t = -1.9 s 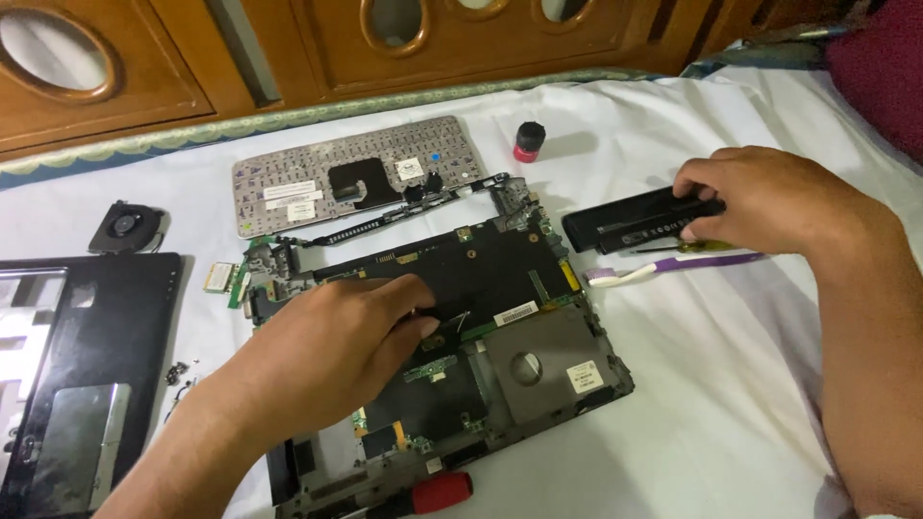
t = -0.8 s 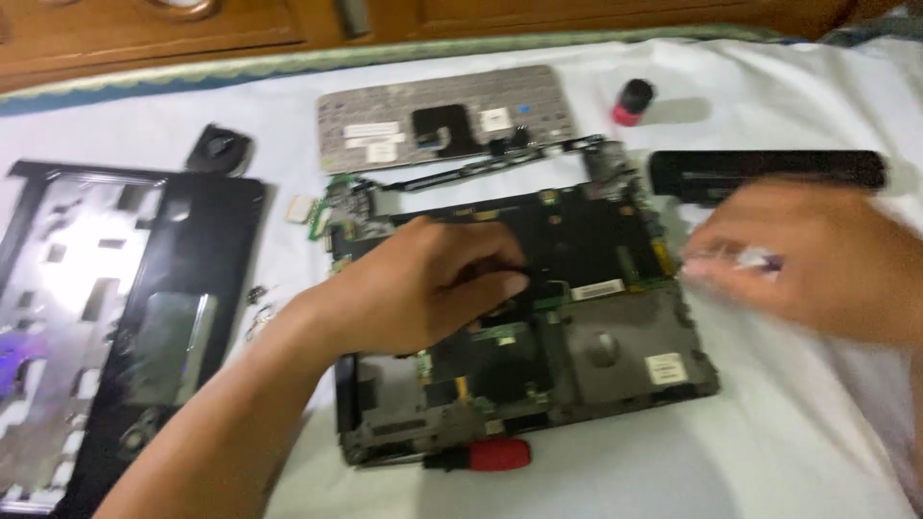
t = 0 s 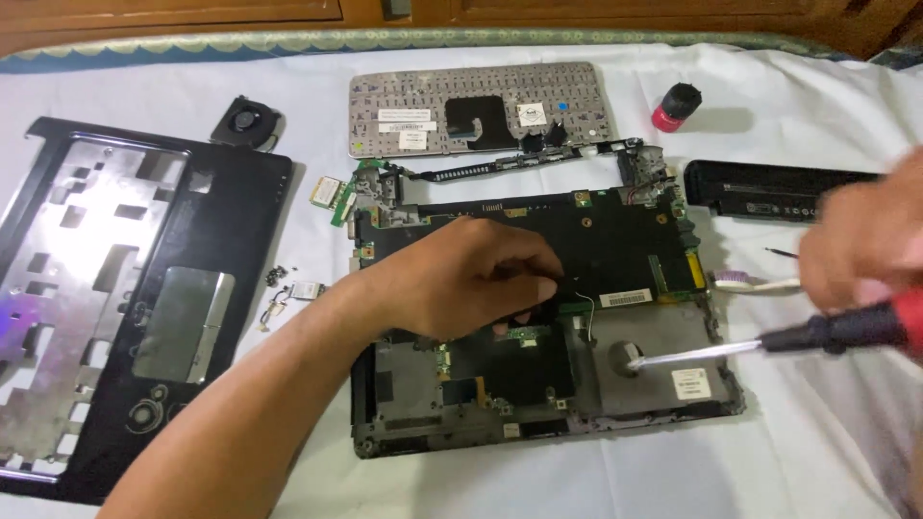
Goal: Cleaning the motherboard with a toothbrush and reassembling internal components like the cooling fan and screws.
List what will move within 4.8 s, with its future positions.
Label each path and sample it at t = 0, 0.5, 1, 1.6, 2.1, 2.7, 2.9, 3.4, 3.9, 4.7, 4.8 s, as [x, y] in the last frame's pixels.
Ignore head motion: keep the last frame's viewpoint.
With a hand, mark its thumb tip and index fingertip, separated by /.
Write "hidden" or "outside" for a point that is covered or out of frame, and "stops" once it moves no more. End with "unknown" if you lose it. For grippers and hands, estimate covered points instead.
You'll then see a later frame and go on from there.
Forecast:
large red and black screwdriver: [836, 332] [709, 215] [664, 216] [644, 225] [647, 226] [646, 230] [648, 228] [645, 234] [664, 232] [677, 241] [674, 245]
left hand: [548, 288]/[553, 295] [538, 329]/[548, 263] [547, 310]/[558, 280] [545, 309]/[558, 283] [549, 307]/[558, 286] [550, 309]/[555, 286] [550, 307]/[555, 287] [552, 306]/[554, 287] [553, 305]/[560, 285] [552, 310]/[559, 284] [529, 328]/[560, 256]
right hand: [911, 265]/outside [659, 242]/[693, 197] [626, 238]/[635, 198] [605, 265]/[674, 159] [631, 248]/[655, 167] [625, 251]/[647, 174] [628, 247]/[648, 170] [626, 255]/[642, 180] [645, 234]/[655, 191] [655, 253]/[645, 174] [641, 254]/[640, 190]

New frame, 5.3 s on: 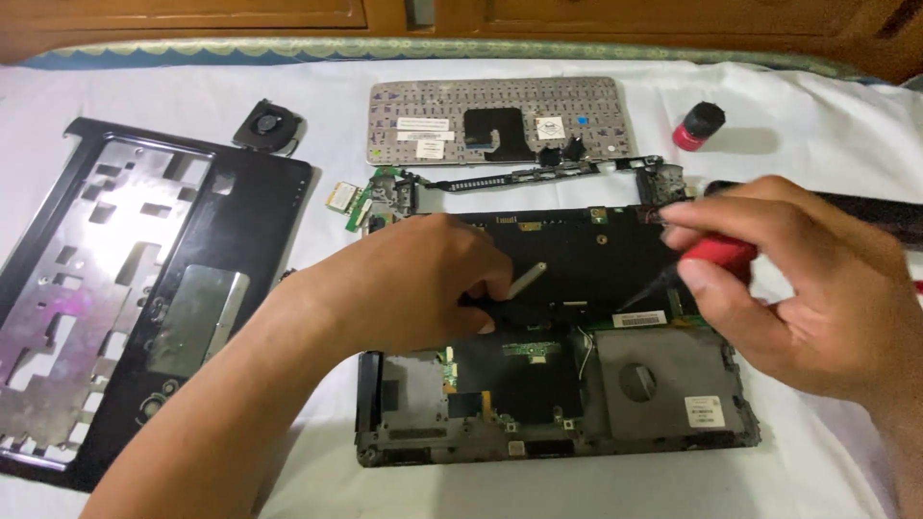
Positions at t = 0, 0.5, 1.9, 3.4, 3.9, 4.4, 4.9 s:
large red and black screwdriver: [692, 267] [699, 267] [526, 270] [511, 325] [518, 322] [537, 326] [528, 320]
left hand: [484, 323]/[492, 310] [513, 314]/[481, 307] [517, 297]/[529, 247] [479, 331]/[502, 321] [497, 347]/[510, 325] [487, 337]/[504, 327] [465, 342]/[467, 319]
right hand: [693, 256]/[674, 214] [694, 275]/[712, 208] [545, 289]/[532, 232] [534, 336]/[498, 290] [518, 358]/[517, 289] [510, 343]/[504, 298] [519, 337]/[497, 297]

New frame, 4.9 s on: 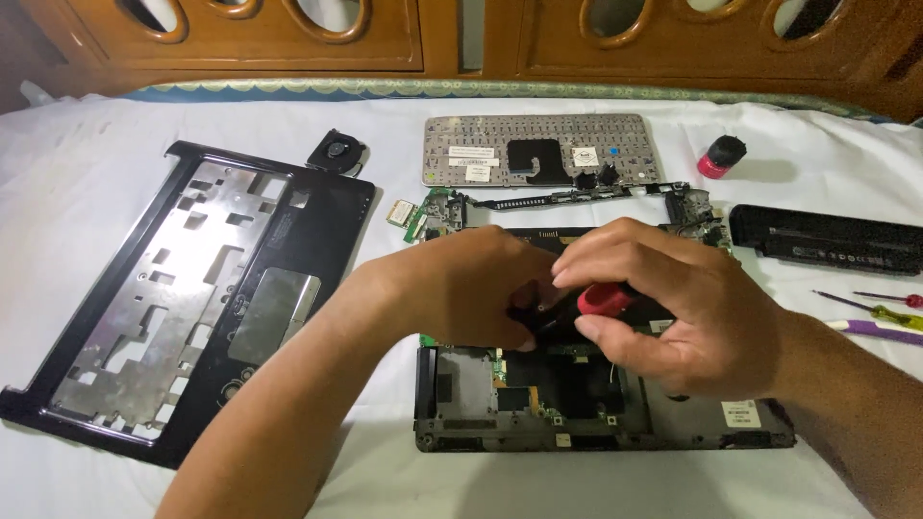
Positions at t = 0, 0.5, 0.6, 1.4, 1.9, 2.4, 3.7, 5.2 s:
large red and black screwdriver: [594, 301] [905, 273] outside [852, 340] [814, 352] stops
black speaker bar with red wire: hidden hidden hidden [611, 365] [583, 370] [554, 427] [538, 432] [533, 432]
left hand: [521, 338]/[522, 317] [508, 333]/[512, 324] [513, 329]/[504, 329] [581, 344]/[591, 358] [531, 385]/[553, 330] [489, 434]/[496, 414] [465, 440]/[455, 428] [477, 420]/[451, 442]
right hand: [580, 323]/[564, 286] [851, 254]/[849, 199] [891, 311]/[842, 257] [686, 403]/[690, 320] [650, 385]/[666, 356] [609, 434]/[626, 413] [612, 445]/[616, 418] [616, 393]/[588, 363]

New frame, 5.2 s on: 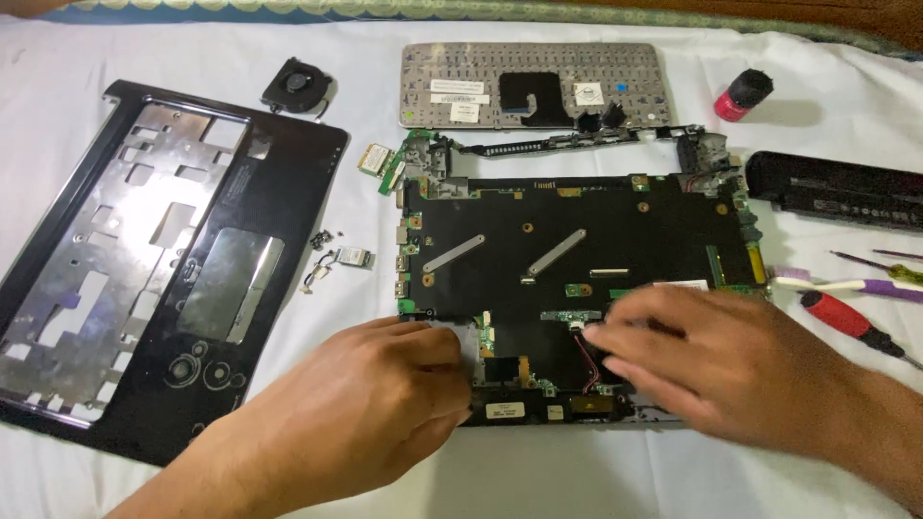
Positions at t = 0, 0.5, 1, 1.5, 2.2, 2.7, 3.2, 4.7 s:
left hand: [463, 397]/[434, 421] [450, 417]/[441, 417] [416, 379]/[433, 389] [415, 415]/[440, 401] [412, 411]/[434, 406] [418, 413]/[442, 402] [413, 412]/[440, 401] [409, 407]/[428, 406]
right hand: [619, 366]/[590, 334] [590, 347]/[576, 328] [590, 350]/[574, 327] [593, 345]/[576, 327] [607, 324]/[588, 325] [603, 333]/[578, 322] [604, 342]/[572, 329] [586, 338]/[558, 320]

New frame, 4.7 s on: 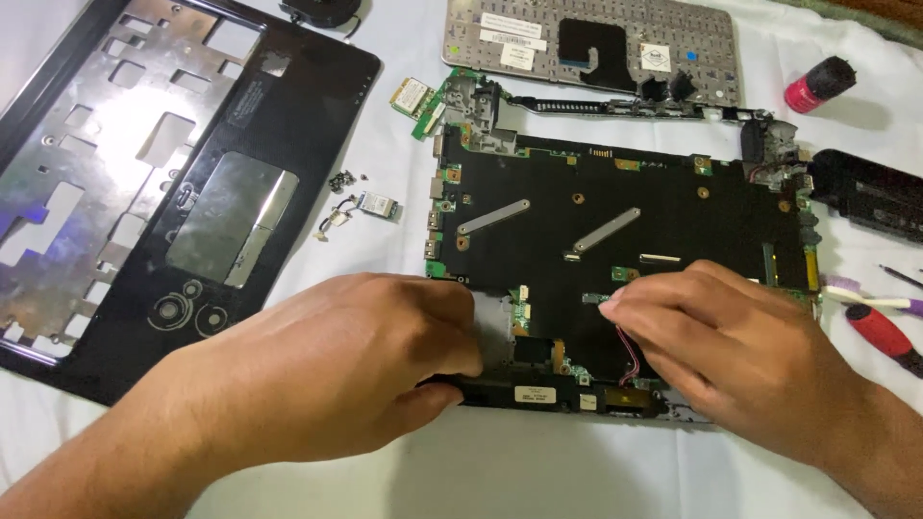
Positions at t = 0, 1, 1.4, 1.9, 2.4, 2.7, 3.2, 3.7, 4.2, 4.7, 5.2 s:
left hand: [438, 387]/[456, 387] [433, 383]/[464, 384] [436, 387]/[458, 387] [434, 387]/[466, 384] [444, 393]/[475, 383] [448, 397]/[459, 389] [440, 373]/[451, 387] [446, 388]/[448, 401] [446, 387]/[447, 403] [444, 388]/[445, 404] [417, 253]/[388, 283]
right hand: [636, 333]/[613, 310] [624, 324]/[630, 305] [640, 329]/[619, 315] [639, 321]/[613, 305] [624, 317]/[626, 337] [644, 325]/[622, 330] [628, 438]/[616, 412] [646, 379]/[671, 323] [625, 315]/[624, 302] [654, 301]/[636, 315] [623, 368]/[604, 333]

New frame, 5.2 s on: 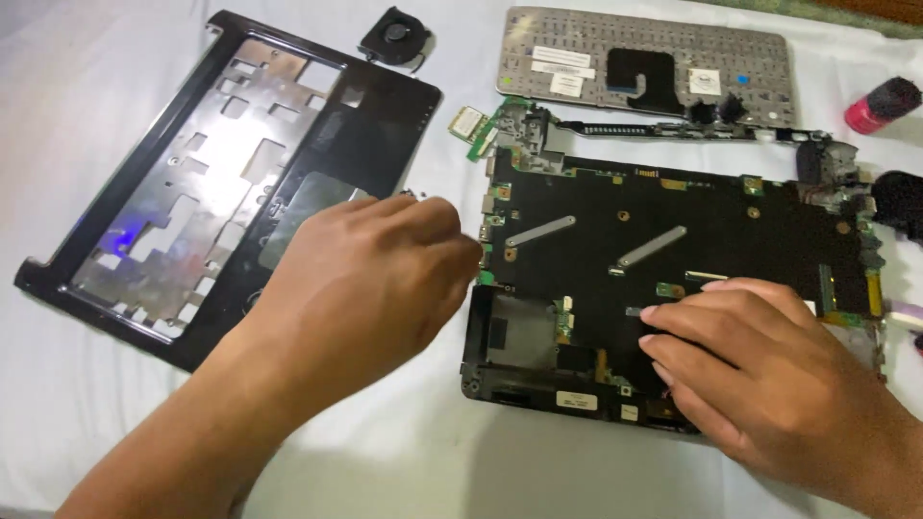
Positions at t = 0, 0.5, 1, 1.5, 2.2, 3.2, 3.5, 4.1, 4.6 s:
black cooling fan: [395, 36] [395, 36] [395, 36] [423, 26] [655, 281] [708, 371] [665, 380] [630, 342] [621, 338]
left hand: [474, 258]/[447, 285] [432, 249]/[450, 225] [417, 44]/[382, 27] [414, 53]/[384, 29] [564, 316]/[609, 188] [618, 399]/[651, 279] [605, 397]/[640, 262] [602, 370]/[632, 253] [598, 367]/[608, 238]
right hand: [668, 379]/[649, 343] [661, 372]/[645, 345] [667, 373]/[652, 346] [668, 367]/[657, 343] [785, 416]/[762, 355] [894, 382]/[906, 300] [672, 441]/[659, 348] [666, 398]/[656, 345] [648, 491]/[676, 389]

